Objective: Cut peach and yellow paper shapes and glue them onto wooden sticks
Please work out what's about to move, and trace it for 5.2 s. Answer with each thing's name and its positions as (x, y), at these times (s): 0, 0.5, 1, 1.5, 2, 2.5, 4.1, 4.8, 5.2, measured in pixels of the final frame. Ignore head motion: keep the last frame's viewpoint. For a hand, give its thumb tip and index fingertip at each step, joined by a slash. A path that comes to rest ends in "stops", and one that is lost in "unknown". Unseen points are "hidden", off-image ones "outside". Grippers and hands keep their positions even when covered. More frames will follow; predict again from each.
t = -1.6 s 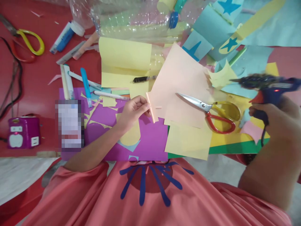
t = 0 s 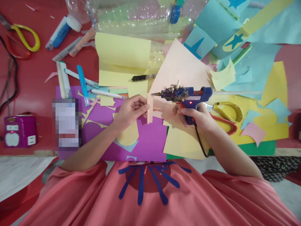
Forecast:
rolled peach paper stick: (150, 109) (150, 108) (148, 106) (145, 103) (142, 98) (138, 95) (138, 97) (144, 103) (149, 105)
blue hot glue gun: (188, 97) (187, 97) (185, 100) (182, 103) (179, 105) (178, 106) hidden (248, 95) (248, 95)
left hand: (148, 106)/(139, 106) (147, 106)/(139, 106) (146, 103)/(138, 104) (143, 100)/(134, 101) (140, 95)/(130, 97) (135, 90)/(126, 95) (133, 93)/(127, 97) (142, 99)/(135, 102) (146, 105)/(141, 104)
right hand: (170, 108)/(177, 117) (171, 108)/(178, 119) (169, 111)/(171, 116) (167, 114)/(171, 120) (165, 117)/(167, 117) (165, 117)/(167, 116) unknown

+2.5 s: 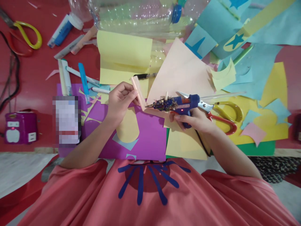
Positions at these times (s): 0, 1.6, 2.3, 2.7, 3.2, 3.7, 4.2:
rolled peach paper stick: (139, 94) (139, 95) (145, 101) (150, 103) (154, 107) (155, 109) (156, 110)
blue hot glue gun: (178, 104) hidden (248, 94) stops
left hand: (136, 89)/(127, 93) (134, 91)/(128, 95) (142, 97)/(135, 100) (147, 103)/(141, 103) (149, 108)/(142, 108) (149, 109)/(145, 109) (149, 109)/(145, 110)

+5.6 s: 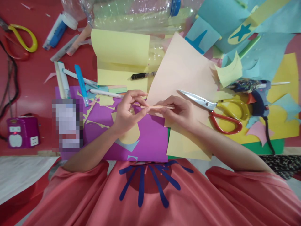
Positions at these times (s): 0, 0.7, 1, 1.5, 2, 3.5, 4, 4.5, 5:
left hand: (143, 107)/(139, 95) (144, 108)/(140, 94) (136, 100)/(135, 96) (140, 103)/(138, 96) (145, 107)/(138, 104) (146, 112)/(142, 97) (147, 111)/(140, 95) (146, 111)/(142, 95) (147, 110)/(147, 107)

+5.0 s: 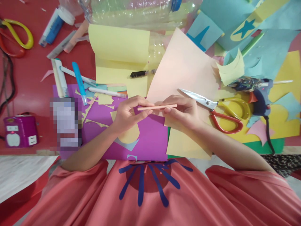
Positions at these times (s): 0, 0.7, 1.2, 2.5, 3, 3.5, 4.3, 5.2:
rolled peach paper stick: (158, 107) (156, 107) (158, 104) (161, 100) (160, 103) (159, 104) (156, 108) (155, 106)
left hand: (146, 109)/(147, 106) (146, 108)/(145, 107) (146, 106)/(143, 103) (124, 89)/(122, 104) (143, 105)/(144, 103) (142, 106)/(139, 102) (145, 112)/(143, 92) (145, 107)/(138, 88)
right hand: (156, 109)/(150, 107) (153, 108)/(148, 108) (155, 104)/(153, 105) (159, 101)/(156, 101) (158, 104)/(154, 104) (158, 104)/(152, 106) (154, 108)/(148, 106) (158, 108)/(149, 105)

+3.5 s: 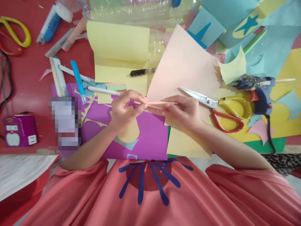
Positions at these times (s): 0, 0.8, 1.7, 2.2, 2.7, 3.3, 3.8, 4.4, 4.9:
rolled peach paper stick: (159, 103) (156, 107) (155, 105) (152, 104) (162, 94) (152, 103) stops
left hand: (142, 105)/(139, 101) (145, 111)/(143, 91) (145, 106)/(138, 87) (143, 105)/(136, 89) (118, 84)/(122, 88) (101, 78)/(109, 96) (112, 78)/(113, 86) (123, 85)/(119, 97) (136, 99)/(139, 97)
right hand: (158, 103)/(152, 106) (154, 107)/(148, 105) (158, 107)/(149, 104) (159, 102)/(151, 103) (161, 94)/(156, 94) (154, 101)/(148, 99) stops

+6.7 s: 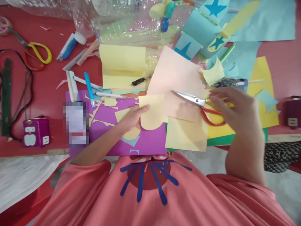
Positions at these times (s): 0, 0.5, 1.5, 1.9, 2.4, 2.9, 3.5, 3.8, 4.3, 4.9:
blue hot glue gun: (236, 83) (237, 84) (200, 112) (195, 116) (209, 115) (195, 114) (182, 116) (180, 115) (180, 115) (183, 114)
yellow U-shaped paper cutout: (152, 112) (153, 120) (154, 117) (152, 116) (119, 89) (160, 115) stops
yellow paper scrap with curved cutout: (213, 74) (213, 74) (171, 102) (173, 100) (138, 75) stops
left hand: (146, 104)/(150, 106) (148, 112)/(153, 112) (144, 108)/(152, 108) (139, 105)/(147, 106) (111, 89)/(113, 84) (155, 108)/(156, 116) (153, 111)/(143, 120) (152, 112)/(147, 120) (153, 112)/(146, 121) (153, 112)/(144, 121)
right hand: (202, 97)/(199, 94) (222, 100)/(237, 93) (182, 123)/(180, 124) (181, 128)/(180, 129) (193, 123)/(188, 123) (177, 123)/(174, 123) (164, 124)/(166, 129) (163, 123)/(167, 130) (163, 123)/(167, 131) (166, 123)/(169, 129)

